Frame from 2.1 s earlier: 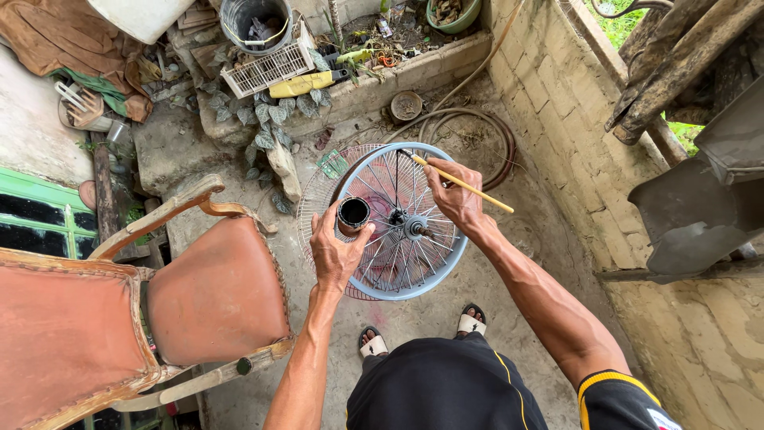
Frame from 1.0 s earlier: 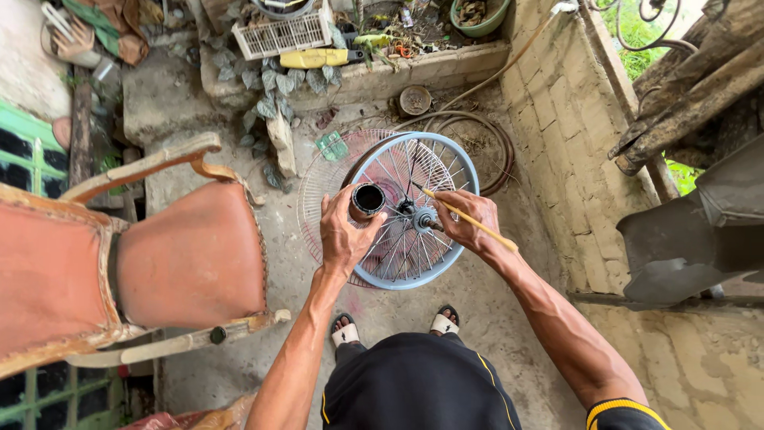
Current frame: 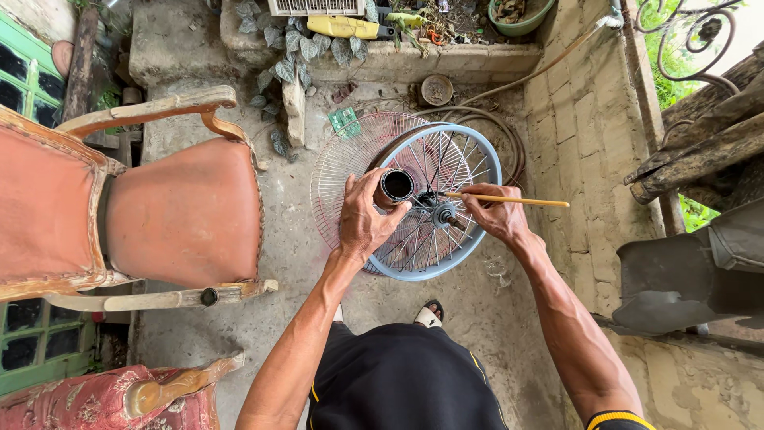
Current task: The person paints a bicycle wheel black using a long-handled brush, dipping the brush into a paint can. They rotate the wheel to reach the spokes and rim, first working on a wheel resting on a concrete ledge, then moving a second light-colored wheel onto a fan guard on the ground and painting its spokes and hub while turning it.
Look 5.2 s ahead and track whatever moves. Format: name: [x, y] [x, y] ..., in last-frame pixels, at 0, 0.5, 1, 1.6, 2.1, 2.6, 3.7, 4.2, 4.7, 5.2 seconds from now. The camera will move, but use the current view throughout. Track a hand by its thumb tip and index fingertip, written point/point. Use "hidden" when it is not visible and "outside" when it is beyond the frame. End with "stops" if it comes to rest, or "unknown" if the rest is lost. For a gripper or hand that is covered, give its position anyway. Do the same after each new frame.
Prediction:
small can of black paint: [394, 188] [395, 189] [395, 188] [397, 188] [396, 189] [396, 188] [399, 192] [411, 196] stops
long wooden-handled paintbrush: [501, 198] [524, 210] [507, 230] [469, 224] [466, 221] [470, 229] [559, 206] [538, 206] [549, 207] [568, 227]
left hand: [409, 206]/[388, 170] [410, 207]/[389, 170] [410, 207]/[388, 170] [410, 207]/[389, 170] [409, 208]/[389, 171] [410, 206]/[389, 170] [413, 209]/[392, 172] [421, 216]/[405, 176] stops
right hand: [461, 192]/[459, 184] [486, 187]/[486, 181] [466, 209]/[462, 203] [443, 208]/[444, 201] [440, 207]/[441, 201] [447, 213]/[445, 204] [502, 189]/[502, 181] [462, 195]/[462, 186] [472, 195]/[473, 188] [488, 203]/[488, 195]

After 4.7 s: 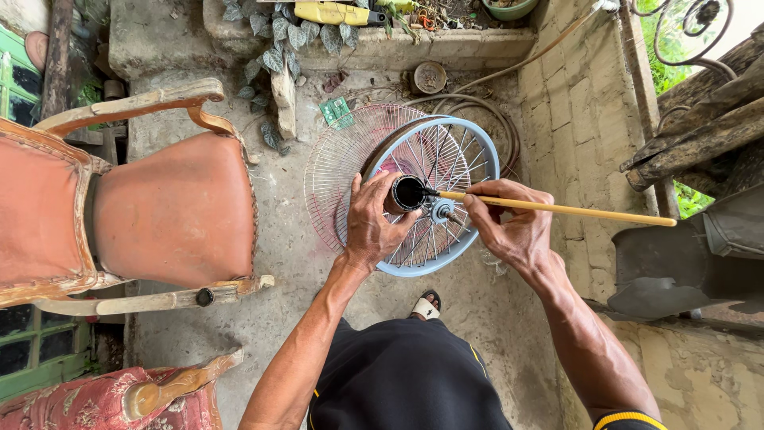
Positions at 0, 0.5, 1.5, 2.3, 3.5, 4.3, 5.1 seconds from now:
small can of black paint: [406, 195] [407, 190] [384, 161] [409, 100] [441, 102] [470, 103] [476, 99]
long wooden-handled paintbrush: [547, 207] [566, 227] [515, 274] [440, 303] [367, 203] [397, 184] [409, 188]
left hand: [418, 216]/[401, 175] [419, 210]/[400, 170] [396, 183]/[386, 139] [404, 127]/[422, 85] [422, 119]/[460, 100] [447, 112]/[493, 104] [451, 109]/[498, 100]
right hand: [469, 195]/[470, 188] [485, 203]/[485, 195] [503, 246]/[499, 229] [455, 277]/[465, 268] [397, 194]/[406, 192] [418, 181]/[431, 183] [430, 175]/[436, 182]

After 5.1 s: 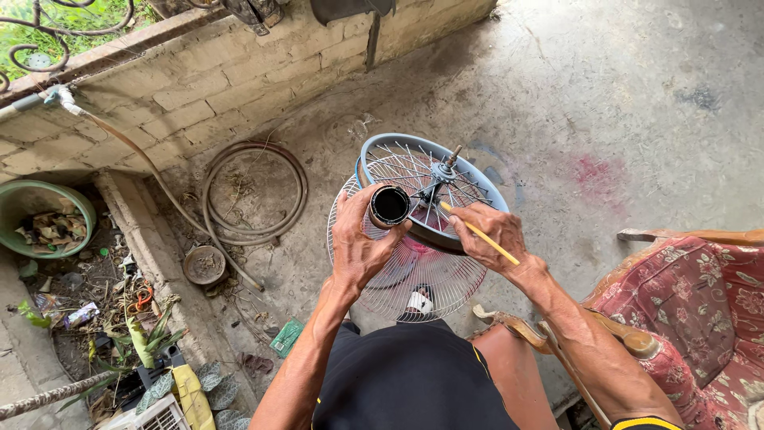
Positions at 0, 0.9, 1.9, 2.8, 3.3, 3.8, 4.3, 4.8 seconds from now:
long wooden-handled paintbrush: [476, 231] [479, 220] [468, 215] [472, 220] [474, 221] [479, 230] [463, 220] [525, 226]
right hand: [454, 219]/[453, 211] [455, 208]/[455, 202] [447, 206]/[448, 201] [451, 206]/[451, 199] [452, 207]/[452, 199] [456, 216]/[457, 208] [449, 211]/[447, 204] [499, 210]/[496, 204]

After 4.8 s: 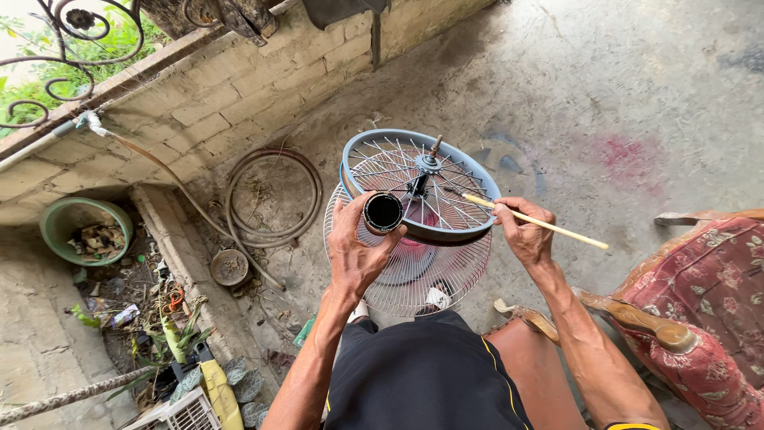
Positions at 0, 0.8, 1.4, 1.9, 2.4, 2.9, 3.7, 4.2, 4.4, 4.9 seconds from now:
long wooden-handled paintbrush: [526, 219] [495, 200] [496, 200] [505, 210] [500, 208] [497, 203] [492, 207] [496, 200] [494, 199] [501, 213]
right hand: [498, 203]/[495, 197] [464, 195]/[461, 186] [465, 195]/[462, 185] [477, 202]/[473, 192] [474, 199]/[473, 188] [468, 197]/[466, 186] [460, 200]/[459, 189] [462, 196]/[459, 187] [460, 194]/[458, 183] [469, 201]/[466, 190]

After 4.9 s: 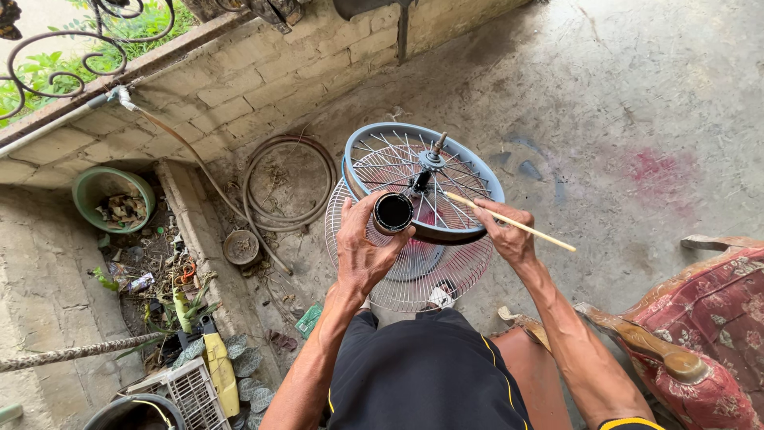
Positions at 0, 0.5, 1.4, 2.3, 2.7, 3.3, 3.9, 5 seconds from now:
small can of black paint: [393, 214] [391, 214] [389, 212] [381, 209] [370, 208] [368, 201] [369, 199] [379, 200]
long wooden-handled paintbrush: [505, 219] [507, 218] [501, 216] [465, 221] [452, 214] [453, 223] [454, 222] [516, 227]
left hand: [411, 231]/[388, 194] [411, 231]/[389, 195] [410, 228]/[387, 192] [399, 229]/[378, 188] [388, 228]/[367, 186] [383, 222]/[364, 182] [385, 218]/[366, 180] [396, 219]/[378, 181]
right hand: [474, 204]/[473, 193] [478, 204]/[478, 193] [470, 202]/[469, 192] [443, 208]/[445, 201] [434, 199]/[435, 192] [440, 208]/[435, 196] [441, 209]/[437, 197] [492, 208]/[493, 201]

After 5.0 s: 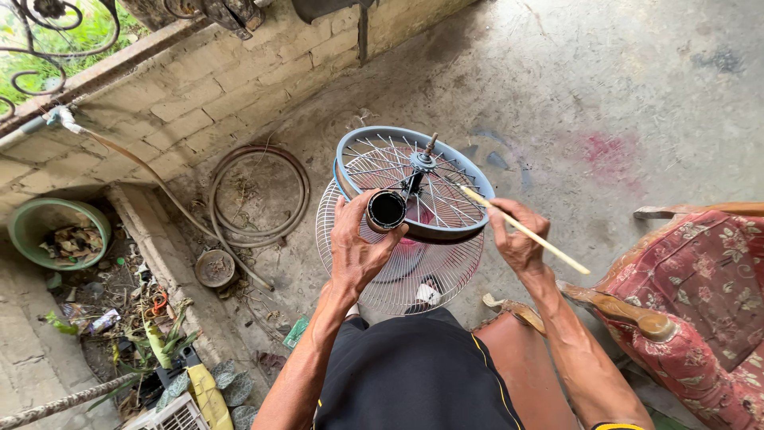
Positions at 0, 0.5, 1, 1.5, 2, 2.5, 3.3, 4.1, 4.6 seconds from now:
small can of black paint: [386, 211] [386, 214] [381, 216] [379, 216] [382, 216] [385, 218] [387, 217] [395, 216] [413, 214]
long wooden-handled paintbrush: [516, 223] [494, 216] [490, 212] [496, 215] [496, 200] [493, 194] [487, 191] [510, 187] [580, 201]
left hand: [404, 229]/[383, 192] [405, 229]/[383, 195] [402, 230]/[379, 198] [399, 228]/[377, 197] [402, 229]/[380, 197] [404, 231]/[382, 200] [407, 231]/[385, 199] [414, 229]/[391, 197] [429, 231]/[407, 194]
right hand: [491, 208]/[491, 201] [470, 206]/[470, 193] [464, 204]/[463, 194] [472, 203]/[472, 194] [465, 191]/[462, 184] [464, 187]/[462, 180] [459, 188]/[455, 183] [480, 181]/[476, 177] [511, 196]/[504, 197]

